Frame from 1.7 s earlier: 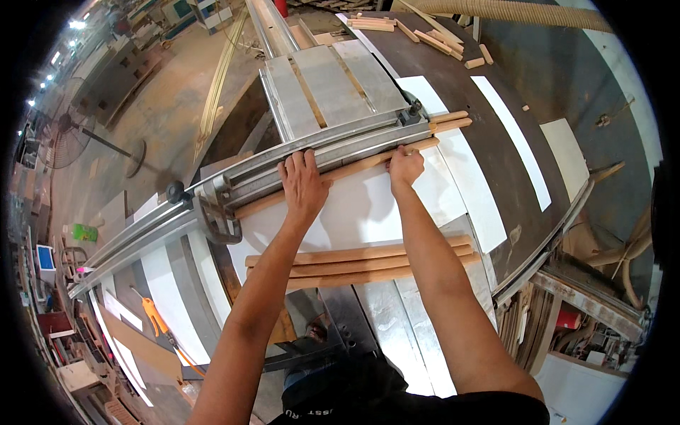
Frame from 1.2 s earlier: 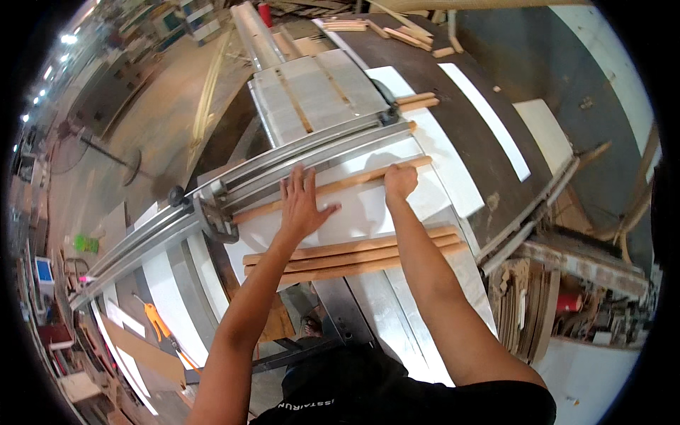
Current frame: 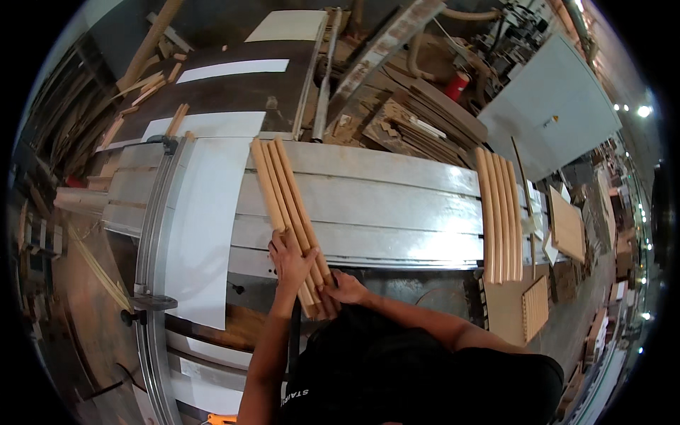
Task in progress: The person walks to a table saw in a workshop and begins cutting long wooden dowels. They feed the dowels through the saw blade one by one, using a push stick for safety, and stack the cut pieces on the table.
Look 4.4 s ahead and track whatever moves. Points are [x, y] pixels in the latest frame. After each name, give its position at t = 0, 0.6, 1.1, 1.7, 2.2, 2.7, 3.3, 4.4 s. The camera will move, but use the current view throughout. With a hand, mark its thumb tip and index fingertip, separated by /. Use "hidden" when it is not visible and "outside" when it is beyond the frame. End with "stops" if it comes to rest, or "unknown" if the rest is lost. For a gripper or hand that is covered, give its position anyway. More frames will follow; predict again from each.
short rounded wooden dowel: [277, 220] [362, 232] [390, 227] [387, 226] [391, 226] [397, 227] [422, 229] [461, 215]
short rounded wooden dowel: [287, 220] [370, 230] [396, 227] [389, 225] [391, 226] [404, 227] [422, 231] [456, 216]
short rounded wooden dowel: [296, 220] [380, 231] [408, 229] [441, 232] [459, 231] [459, 231] [459, 231] [480, 218]
short rounded wooden dowel: [305, 220] [388, 231] [415, 229] [448, 232] [466, 231] [466, 231] [466, 231] hidden
left hand: [315, 251]/[289, 230] [389, 260]/[370, 233] [407, 258]/[398, 234] [396, 255]/[391, 235] [400, 255]/[396, 236] [405, 258]/[401, 235] [425, 248]/[425, 225] [458, 230]/[457, 209]
right hand: [321, 287]/[331, 275] [389, 284]/[387, 283] [412, 277]/[404, 279] [435, 281]/[435, 278] [442, 305]/[437, 309] [418, 293]/[408, 295] [433, 306]/[411, 307] [492, 285]/[477, 271]

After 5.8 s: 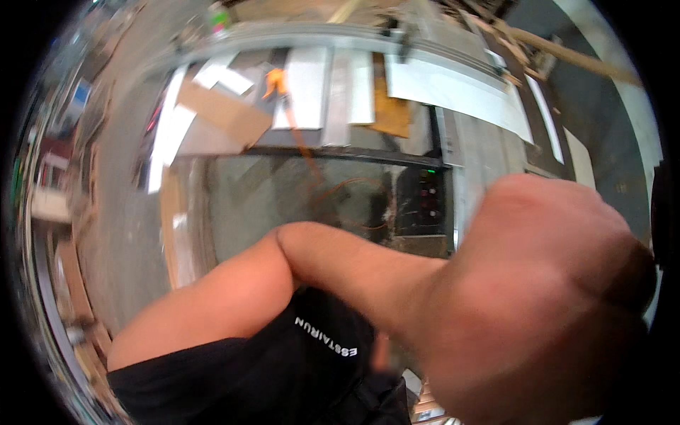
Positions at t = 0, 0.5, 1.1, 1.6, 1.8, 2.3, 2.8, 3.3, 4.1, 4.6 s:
long wooden dowel: hidden hidden hidden hidden hidden hidden hidden [177, 272] [157, 281] [135, 263]
right hand: [405, 340]/[392, 334] [395, 265]/[386, 272] [312, 207]/[316, 212] [267, 224]/[264, 220] [245, 221]/[253, 217] [191, 228]/[199, 227] [172, 277]/[168, 274] [177, 274]/[173, 271] [181, 361]/[179, 357] [138, 302]/[136, 300]

